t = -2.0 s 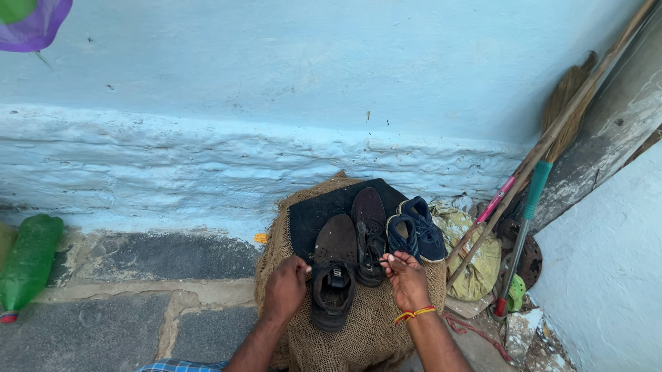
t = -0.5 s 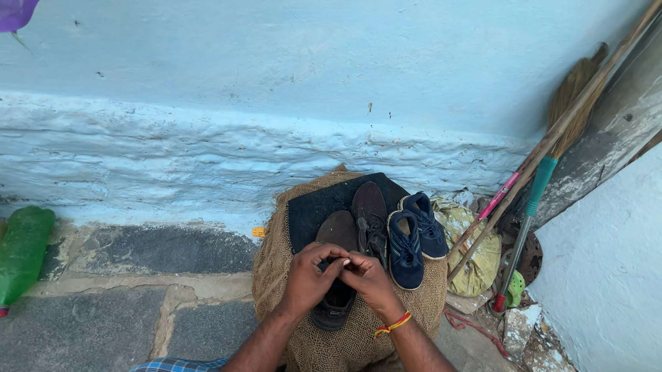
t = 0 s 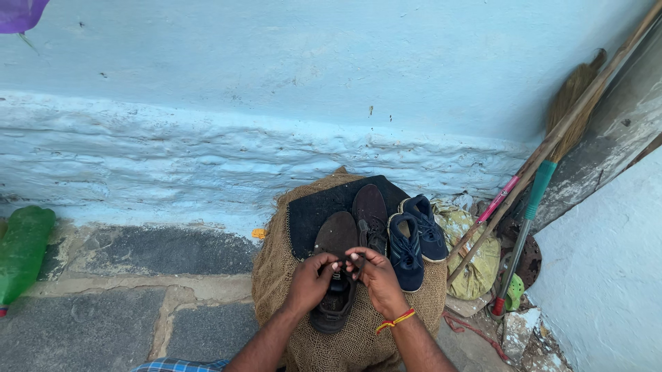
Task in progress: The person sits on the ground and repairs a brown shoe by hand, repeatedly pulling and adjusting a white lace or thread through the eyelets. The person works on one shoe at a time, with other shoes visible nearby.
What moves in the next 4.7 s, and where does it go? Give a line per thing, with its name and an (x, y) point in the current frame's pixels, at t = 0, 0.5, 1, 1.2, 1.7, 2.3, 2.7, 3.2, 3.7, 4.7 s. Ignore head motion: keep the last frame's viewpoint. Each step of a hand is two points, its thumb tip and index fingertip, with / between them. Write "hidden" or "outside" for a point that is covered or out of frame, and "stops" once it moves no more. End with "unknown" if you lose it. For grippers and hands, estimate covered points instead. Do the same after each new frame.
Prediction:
left hand: (336, 266)/(339, 264) (333, 264)/(335, 277) (322, 258)/(327, 261) (303, 257)/(308, 258) (286, 259)/(290, 261) (300, 258)/(286, 241) (323, 276)/(325, 274) (322, 280)/(318, 285) (337, 270)/(339, 261) (337, 271)/(339, 263)
right hand: (354, 255)/(347, 253) (346, 270)/(344, 265) (340, 268)/(338, 262) (361, 259)/(360, 257) (377, 269)/(377, 269) (383, 251)/(389, 241) (349, 280)/(353, 276) (358, 282)/(361, 288) (360, 253)/(355, 257) (347, 265)/(344, 261)

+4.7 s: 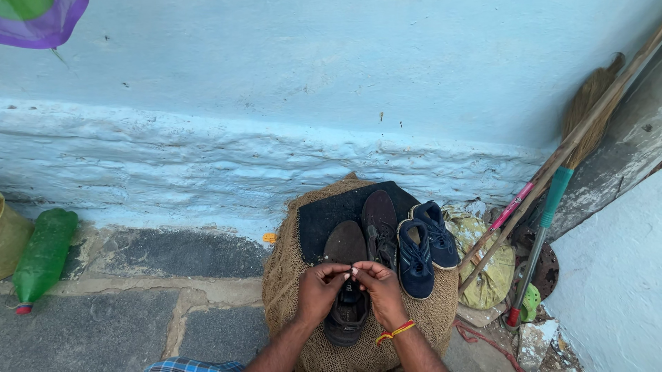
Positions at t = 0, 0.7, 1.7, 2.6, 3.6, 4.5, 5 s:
left hand: (346, 277)/(349, 269) (344, 278)/(340, 251) (356, 286)/(344, 280) (346, 276)/(345, 278) stops

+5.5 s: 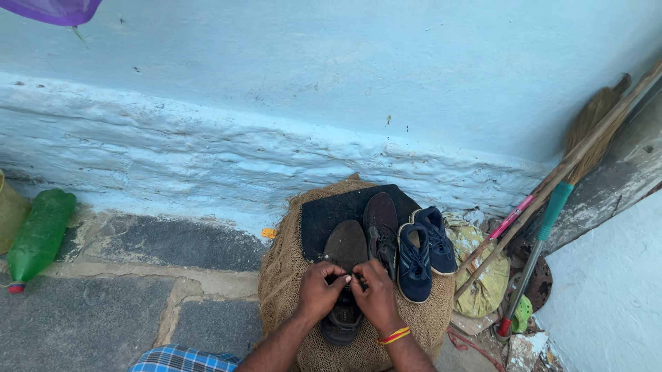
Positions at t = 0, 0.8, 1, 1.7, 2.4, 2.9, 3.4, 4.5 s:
brown lace-up shoe: (344, 278) (344, 280) (342, 279) (347, 280) (348, 281) (346, 279) (352, 249) (362, 245)
left hand: (348, 278)/(343, 277) (344, 273)/(344, 277) (343, 274)/(341, 278) (330, 270)/(328, 273) (324, 261)/(314, 269) (340, 310)/(330, 301) (332, 274)/(327, 268) (363, 311)/(360, 267)
right hand: (353, 279)/(356, 270) (351, 280)/(352, 273) (353, 282)/(353, 279) (363, 287)/(367, 286) (382, 279)/(382, 284) (348, 312)/(355, 320) (361, 284)/(366, 288) (378, 304)/(389, 274)

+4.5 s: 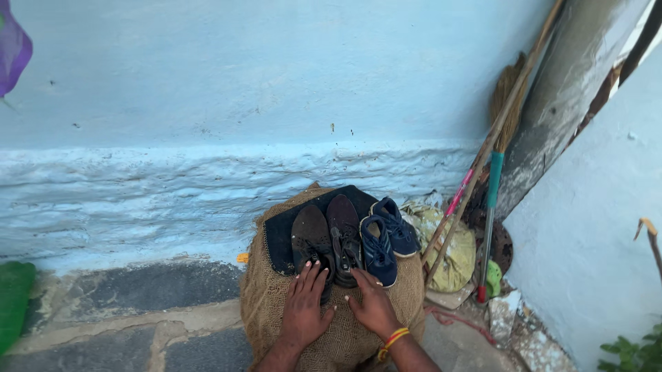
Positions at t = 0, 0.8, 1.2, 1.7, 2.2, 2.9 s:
left hand: (333, 307)/(324, 267) (321, 312)/(319, 265) (322, 309)/(321, 264) (323, 317)/(318, 263) (332, 267)/(328, 252) (339, 248)/(340, 238)
right hand: (348, 298)/(353, 268) (339, 298)/(344, 268) (340, 303)/(346, 274) (342, 294)/(346, 270) (339, 303)/(347, 273) (340, 322)/(343, 281)

